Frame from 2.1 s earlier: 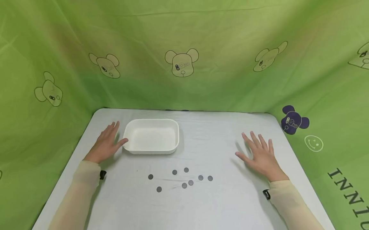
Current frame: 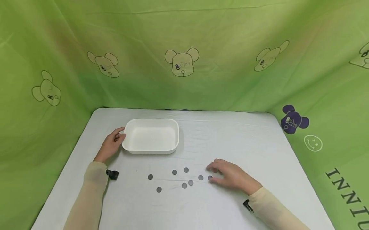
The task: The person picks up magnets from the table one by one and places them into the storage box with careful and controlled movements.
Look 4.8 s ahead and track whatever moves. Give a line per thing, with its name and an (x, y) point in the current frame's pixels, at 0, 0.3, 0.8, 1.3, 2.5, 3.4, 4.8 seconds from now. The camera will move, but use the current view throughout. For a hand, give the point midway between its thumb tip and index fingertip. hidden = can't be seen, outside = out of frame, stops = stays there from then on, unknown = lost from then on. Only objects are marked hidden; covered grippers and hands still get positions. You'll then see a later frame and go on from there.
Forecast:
small dark round magnet: (210, 178) (210, 178) (211, 178) (211, 179) (200, 157) (184, 143) (165, 135)
right hand: (218, 175) (218, 178) (220, 178) (222, 178) (211, 158) (196, 143) (177, 135)

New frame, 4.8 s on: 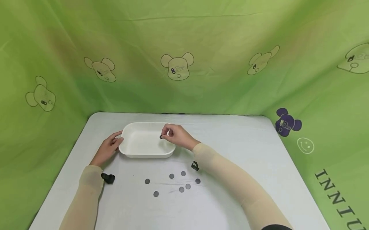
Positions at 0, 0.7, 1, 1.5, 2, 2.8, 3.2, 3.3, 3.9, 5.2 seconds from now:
right hand: (172, 137) (169, 140) (169, 141) (169, 142) (170, 141) (168, 137) (174, 137) (178, 138) (196, 152) (209, 183)

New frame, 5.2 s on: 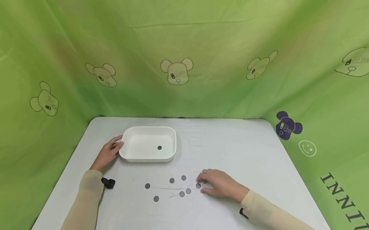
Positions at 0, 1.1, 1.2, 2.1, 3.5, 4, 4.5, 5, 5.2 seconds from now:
small dark round magnet: (198, 186) (199, 187) (199, 187) (195, 177) (182, 158) (176, 152) (170, 149) (166, 147) (164, 147)
right hand: (209, 187) (209, 188) (209, 188) (206, 177) (193, 158) (187, 152) (181, 149) (177, 147) (175, 147)

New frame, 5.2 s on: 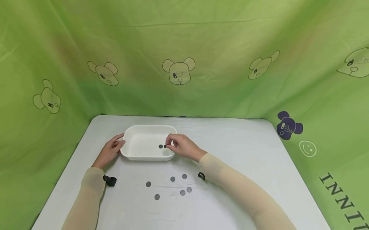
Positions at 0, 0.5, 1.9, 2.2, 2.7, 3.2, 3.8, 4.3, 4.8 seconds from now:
small dark round magnet: (165, 146) (163, 145) (159, 151) stops
right hand: (176, 146) (173, 145) (170, 151) (171, 152) (171, 152) (171, 152) (169, 150) (169, 142) (180, 142)

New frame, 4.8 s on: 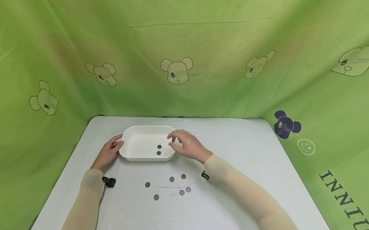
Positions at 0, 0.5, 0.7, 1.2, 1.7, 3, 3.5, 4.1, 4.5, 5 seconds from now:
right hand: (179, 141) (190, 151) (193, 156) (195, 168) (195, 174) (194, 178) (194, 178) (194, 180) (194, 180) (193, 175)

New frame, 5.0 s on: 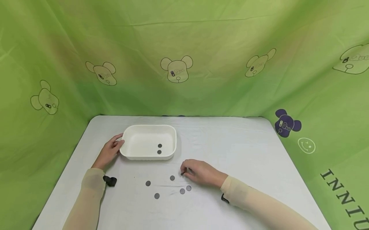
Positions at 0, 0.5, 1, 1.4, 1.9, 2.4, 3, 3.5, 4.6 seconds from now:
small dark round magnet: (183, 173) (182, 167) (180, 158) (178, 150) (175, 145) (171, 141) (166, 138) (163, 137) (158, 137)
right hand: (193, 174) (192, 167) (191, 158) (189, 151) (186, 145) (182, 142) (177, 138) (173, 138) (169, 137)

